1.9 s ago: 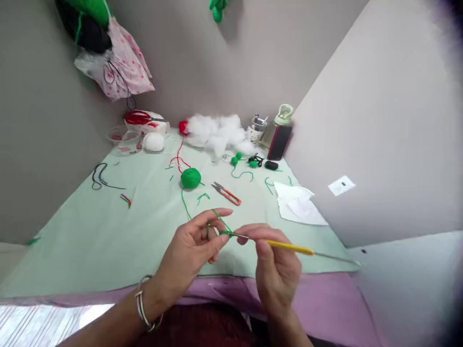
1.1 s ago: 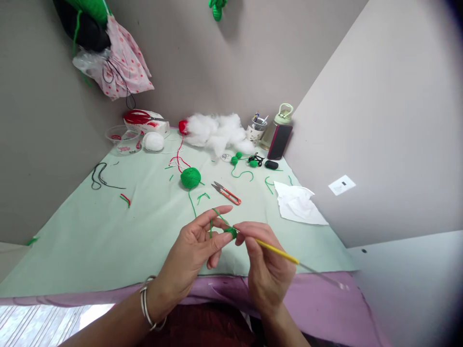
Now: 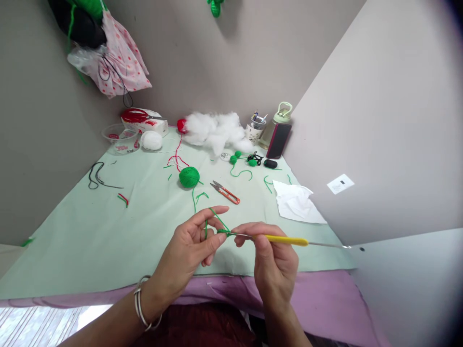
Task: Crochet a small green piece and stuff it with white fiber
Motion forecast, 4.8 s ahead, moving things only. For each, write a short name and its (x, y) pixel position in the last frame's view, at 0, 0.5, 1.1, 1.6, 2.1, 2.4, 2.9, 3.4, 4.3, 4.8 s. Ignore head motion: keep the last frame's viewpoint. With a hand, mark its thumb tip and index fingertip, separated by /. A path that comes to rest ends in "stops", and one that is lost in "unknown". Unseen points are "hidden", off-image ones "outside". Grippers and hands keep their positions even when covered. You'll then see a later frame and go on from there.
yellow-handled crochet hook: (285, 240) (281, 261) (276, 235) (269, 267) (250, 276) (278, 236) (273, 227) (280, 275) (271, 280) (281, 246)
right hand: (257, 234)/(245, 234) (246, 245)/(234, 244) (251, 227)/(239, 229) (243, 246)/(233, 238) (234, 244)/(225, 235) (252, 229)/(242, 230) (259, 222)/(248, 226) (245, 250)/(233, 247) (241, 250)/(232, 243) (257, 237)/(247, 237)

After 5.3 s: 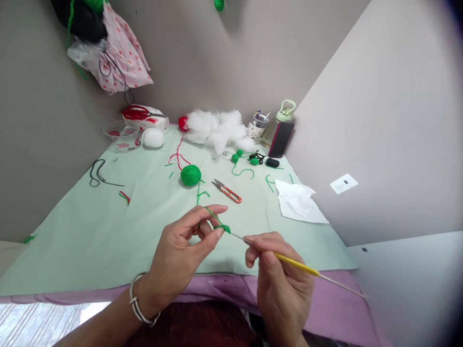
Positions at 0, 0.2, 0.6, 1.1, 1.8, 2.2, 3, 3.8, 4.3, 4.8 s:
yellow-handled crochet hook: (294, 263) (289, 253) (272, 255) (274, 237) (278, 267) (252, 295) (280, 234) (286, 238) (269, 235) (257, 259)
left hand: (224, 228)/(226, 209) (232, 235)/(236, 218) (234, 230)/(232, 212) (235, 232)/(234, 209) (227, 233)/(229, 213) (235, 234)/(229, 209) (231, 232)/(234, 211) (231, 222)/(229, 205) (233, 225)/(229, 203) (234, 233)/(219, 198)
right hand: (265, 247)/(256, 242) (258, 243)/(250, 241) (241, 236)/(233, 232) (251, 230)/(243, 229) (243, 246)/(231, 244) (234, 250)/(222, 241) (261, 229)/(249, 230) (253, 229)/(241, 226) (244, 224)/(234, 223) (234, 235)/(223, 225)

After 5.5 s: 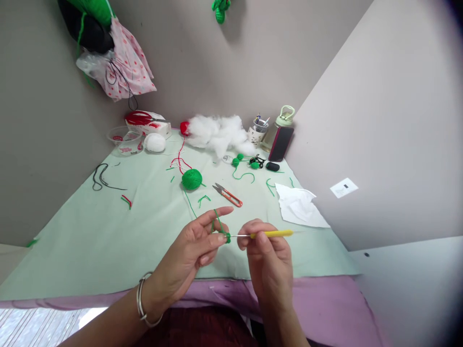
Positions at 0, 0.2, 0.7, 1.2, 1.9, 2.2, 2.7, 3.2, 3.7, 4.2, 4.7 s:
yellow-handled crochet hook: (273, 234) (272, 239) (272, 236) (277, 242) (278, 255) (276, 263) (286, 251) (279, 297) (243, 291) (273, 255) (269, 239)
left hand: (233, 234)/(234, 211) (242, 241)/(240, 214) (239, 241)/(233, 211) (238, 239)/(232, 211) (236, 231)/(229, 213) (234, 233)/(229, 210) (233, 232)/(228, 210) (231, 233)/(227, 215) (238, 238)/(229, 211) (239, 235)/(232, 210) (234, 232)/(234, 215)
right hand: (257, 231)/(247, 234) (248, 233)/(240, 233) (252, 231)/(244, 233) (251, 234)/(243, 233) (249, 241)/(239, 239) (246, 244)/(236, 238) (259, 243)/(247, 244) (246, 260)/(234, 253) (236, 253)/(222, 245) (240, 241)/(231, 234) (245, 230)/(237, 229)

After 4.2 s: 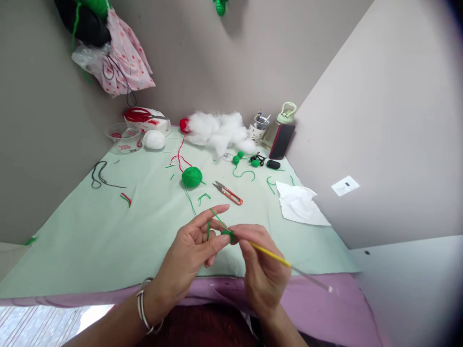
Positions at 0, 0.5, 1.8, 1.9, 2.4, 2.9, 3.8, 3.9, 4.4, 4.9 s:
yellow-handled crochet hook: (271, 254) (268, 238) (257, 269) (259, 268) (273, 229) (257, 280) (273, 234) (270, 230) (240, 276) (265, 260)
right hand: (239, 239)/(229, 232) (244, 228)/(235, 228) (238, 240)/(228, 231) (242, 239)/(232, 230) (257, 227)/(244, 229) (238, 247)/(226, 238) (247, 228)/(238, 228) (253, 226)/(242, 230) (232, 248)/(221, 237) (236, 238)/(226, 231)

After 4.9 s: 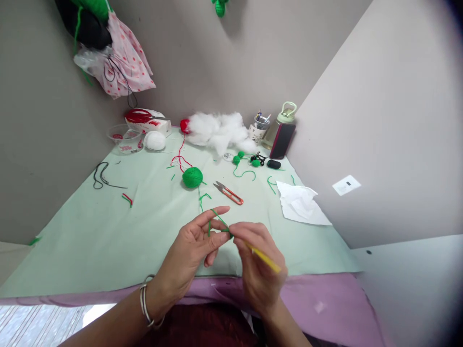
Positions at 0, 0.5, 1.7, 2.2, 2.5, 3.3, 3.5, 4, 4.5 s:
yellow-handled crochet hook: (266, 259) (269, 235) (276, 232) (260, 280) (280, 268) (283, 234) (282, 240) (283, 237) (284, 272)
left hand: (235, 232)/(230, 210) (234, 232)/(235, 215) (229, 234)/(228, 212) (235, 234)/(234, 215) (231, 228)/(225, 207) (232, 232)/(228, 211) (232, 235)/(229, 210) (232, 236)/(228, 207) (227, 237)/(228, 212)
right hand: (237, 238)/(227, 231) (244, 228)/(235, 227) (259, 229)/(244, 231) (236, 248)/(228, 238) (249, 248)/(239, 238) (265, 231)/(252, 235) (256, 234)/(244, 237) (262, 234)/(249, 238) (250, 252)/(237, 249)

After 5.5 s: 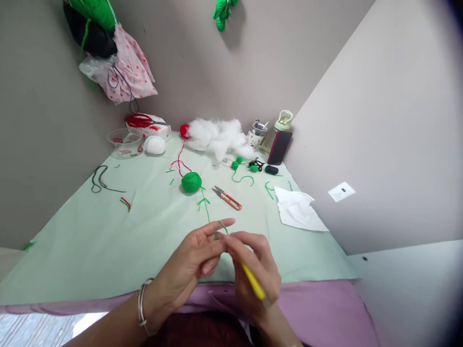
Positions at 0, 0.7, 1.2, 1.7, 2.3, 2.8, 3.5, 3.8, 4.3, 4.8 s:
yellow-handled crochet hook: (253, 281) (275, 240) (247, 300) (271, 250) (268, 239) (262, 275) (244, 282) (267, 243) (276, 250) (280, 246)
left hand: (232, 234)/(235, 219) (228, 242)/(230, 221) (230, 246)/(229, 219) (233, 240)/(229, 215) (231, 238)/(231, 220) (228, 240)/(224, 217) (231, 237)/(231, 218) (230, 235)/(230, 218) (227, 237)/(227, 219) (230, 233)/(229, 217)
right hand: (237, 251)/(228, 241) (255, 236)/(243, 241) (231, 260)/(219, 250) (242, 240)/(231, 238) (246, 234)/(236, 233) (236, 253)/(224, 246) (235, 250)/(225, 240) (247, 236)/(237, 238) (248, 241)/(236, 240) (253, 239)/(242, 238)

